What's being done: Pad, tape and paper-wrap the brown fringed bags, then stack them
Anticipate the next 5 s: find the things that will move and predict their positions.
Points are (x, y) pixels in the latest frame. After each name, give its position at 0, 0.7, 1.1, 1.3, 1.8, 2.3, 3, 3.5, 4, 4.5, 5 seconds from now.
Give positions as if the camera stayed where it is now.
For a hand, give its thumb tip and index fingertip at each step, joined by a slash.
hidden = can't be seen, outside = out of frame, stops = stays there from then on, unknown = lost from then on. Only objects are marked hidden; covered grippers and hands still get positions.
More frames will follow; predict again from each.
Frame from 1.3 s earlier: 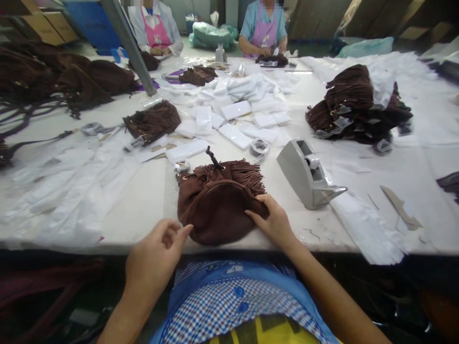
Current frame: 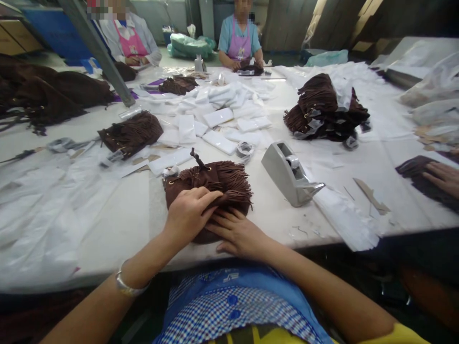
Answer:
brown fringed bag: (209, 196) (209, 198) (208, 198) (208, 200) (208, 202) (208, 204) (206, 198) (204, 198) (211, 204) (220, 211) (220, 211)
left hand: (216, 204)/(220, 193) (210, 240)/(221, 222) (209, 239)/(215, 228) (207, 218)/(218, 206) (185, 219)/(194, 209) (157, 207)/(152, 199) (217, 233)/(222, 210) (203, 224)/(218, 207) (200, 235)/(220, 215) (216, 244)/(226, 226) (180, 218)/(180, 233)
right hand: (216, 250)/(206, 225) (226, 248)/(217, 236) (229, 231)/(218, 229) (231, 232)/(219, 230) (231, 233)/(218, 230) (233, 231)/(221, 228) (257, 207)/(245, 200) (245, 205)/(239, 185) (256, 221)/(254, 210) (248, 218)/(233, 207) (212, 226)/(202, 205)

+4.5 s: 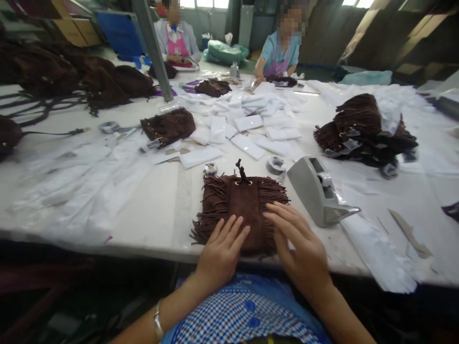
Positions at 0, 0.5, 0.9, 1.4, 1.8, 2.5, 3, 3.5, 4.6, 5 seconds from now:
brown fringed bag: (244, 214) (246, 214) (244, 215) (245, 217) (246, 216) (248, 217) (241, 221) (239, 219) (232, 206) (234, 206)
left hand: (236, 246)/(249, 230) (207, 212)/(203, 226) (211, 209)/(211, 213) (208, 224)/(209, 217) (202, 269)/(215, 269) (210, 219)/(215, 221) (192, 230)/(201, 231) (187, 232)/(197, 232) (232, 235)/(232, 204) (206, 241)/(214, 244)
right hand: (276, 227)/(263, 213) (233, 227)/(227, 204) (232, 225)/(231, 200) (233, 227)/(228, 204) (234, 227)/(228, 206) (232, 228)/(229, 206) (228, 230)/(228, 206) (226, 228)/(228, 204) (277, 209)/(277, 209) (256, 247)/(247, 240)

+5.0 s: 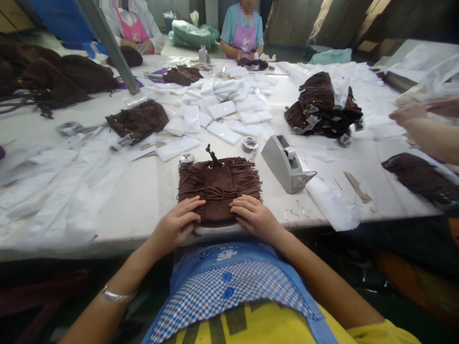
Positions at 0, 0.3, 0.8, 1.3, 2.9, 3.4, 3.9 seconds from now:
small white foam pad: (191, 118) (191, 118) (191, 118) (191, 118) (191, 118) (193, 116) (203, 115)
left hand: (191, 220)/(198, 222) (168, 215)/(177, 206) (204, 218)/(218, 207) (225, 204)/(234, 193) unknown
right hand: (236, 217)/(227, 213) (238, 217)/(227, 215) (267, 210)/(253, 199) (242, 223)/(228, 216) (195, 131)/(196, 126) (201, 137)/(199, 131) (211, 115)/(211, 119)

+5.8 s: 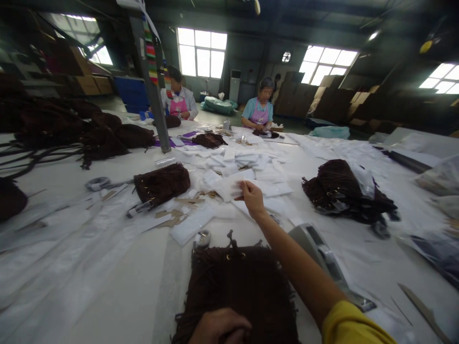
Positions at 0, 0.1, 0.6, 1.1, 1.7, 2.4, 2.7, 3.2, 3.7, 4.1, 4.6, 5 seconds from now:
small white foam pad: (232, 187) (237, 199) (248, 289) (249, 288) (251, 283) (243, 295) (238, 293) (239, 301) (239, 299) (239, 301) (234, 301) (232, 300)
right hand: (239, 184)/(233, 187) (245, 191)/(240, 193) (255, 285)/(248, 278) (252, 282)/(246, 280) (251, 277)/(244, 277) (253, 286)/(241, 287) (252, 291)/(241, 289) (241, 296)/(244, 299) (243, 290)/(240, 300) (238, 289)/(242, 303) (239, 292)/(235, 298) (350, 285)/(344, 276)

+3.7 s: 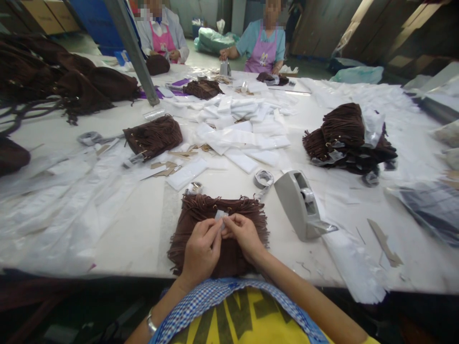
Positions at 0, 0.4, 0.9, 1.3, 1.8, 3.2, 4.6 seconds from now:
small white foam pad: (221, 222) (220, 225) (221, 225) (232, 223) (231, 223) (210, 216) (241, 223)
piece of clear tape: hidden hidden hidden hidden (336, 218) (218, 218) hidden
left hand: (218, 231)/(224, 220) (216, 235)/(221, 228) (223, 226)/(218, 221) stops
right hand: (225, 217)/(224, 225) (222, 216)/(225, 226) (221, 218)/(220, 223) (320, 215)/(318, 210) (351, 222)/(342, 224) (222, 218)/(227, 211) (346, 233)/(336, 233)

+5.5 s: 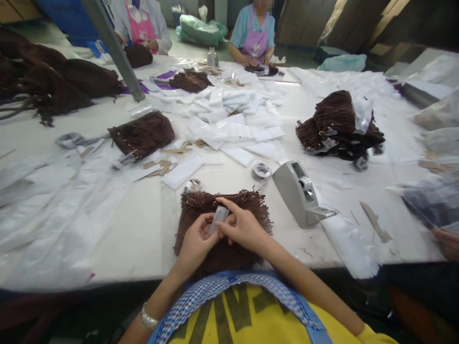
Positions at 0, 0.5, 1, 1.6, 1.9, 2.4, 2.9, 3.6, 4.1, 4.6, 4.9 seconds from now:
small white foam pad: (219, 220) (213, 219) (224, 213) (229, 202) (231, 212) stops
coiled paper-wrapped strap: (260, 172) (260, 172) (260, 172) (260, 172) (260, 172) (258, 170) (247, 173) (236, 201) hidden hidden hidden
left hand: (223, 229)/(218, 217) (222, 229)/(216, 214) (215, 223)/(215, 211) (178, 200)/(178, 198) (210, 248)/(217, 239) (231, 190)/(228, 192) (237, 212)/(241, 207) (239, 212)/(233, 214) (236, 205)/(236, 203) (241, 244)/(250, 230) (235, 264)/(247, 248)
right hand: (218, 226)/(216, 200) (236, 219)/(239, 197) (224, 217)/(232, 194) (227, 230)/(220, 215) (230, 238)/(223, 227) (261, 171)/(268, 164) (255, 170)/(255, 164) (233, 193)/(229, 198) (240, 218)/(225, 208) (235, 206)/(234, 200) (232, 207)/(231, 209)

